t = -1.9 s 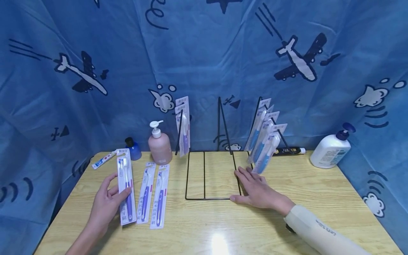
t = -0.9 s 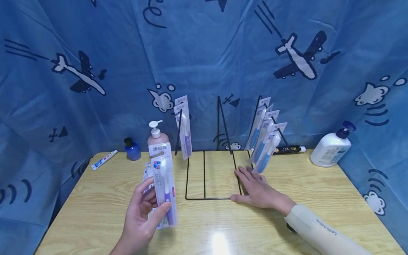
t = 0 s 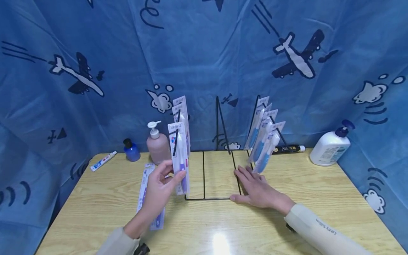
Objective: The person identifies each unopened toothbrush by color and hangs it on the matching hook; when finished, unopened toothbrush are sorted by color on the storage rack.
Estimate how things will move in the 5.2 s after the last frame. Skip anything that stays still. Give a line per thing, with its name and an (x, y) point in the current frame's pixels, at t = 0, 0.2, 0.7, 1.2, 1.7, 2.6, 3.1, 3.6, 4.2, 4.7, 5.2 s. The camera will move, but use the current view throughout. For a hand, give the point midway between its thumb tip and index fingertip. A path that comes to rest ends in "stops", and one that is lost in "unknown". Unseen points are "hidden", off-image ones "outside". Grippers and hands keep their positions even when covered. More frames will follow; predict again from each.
purple toothbrush in blister pack: (179, 159) (181, 147) (181, 135) stops
purple toothbrush in blister pack: (144, 188) (144, 188) (144, 188) (144, 188) (144, 188) (142, 197) (131, 201) (138, 184) (154, 179) (175, 183) (175, 169)
left hand: (184, 165) (186, 156) (183, 145) (173, 152) (150, 170) (143, 187) (139, 191) (142, 178) (158, 183) (175, 187) (175, 174)

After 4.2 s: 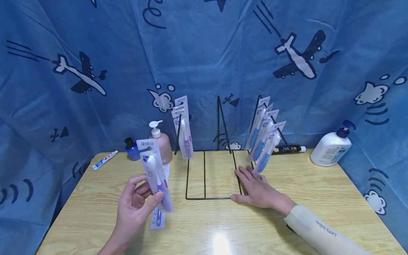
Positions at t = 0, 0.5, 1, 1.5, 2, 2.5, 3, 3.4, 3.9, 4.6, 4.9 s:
purple toothbrush in blister pack: (156, 176) (176, 181) (177, 167) (181, 144) (183, 136) (183, 138) stops
purple toothbrush in blister pack: (158, 216) (158, 216) (158, 216) (158, 216) (158, 216) (158, 216) (158, 216) (158, 216) (161, 198) (153, 203) (146, 193)
left hand: (160, 182) (176, 186) (176, 173) (181, 150) (184, 142) (179, 147) (167, 158) (164, 175) (160, 189) (159, 199) (154, 191)

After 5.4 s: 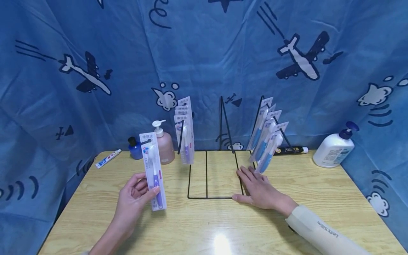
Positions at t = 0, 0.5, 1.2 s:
purple toothbrush in blister pack: (153, 172) (168, 177) (183, 176)
left hand: (159, 178) (171, 188) (184, 186)

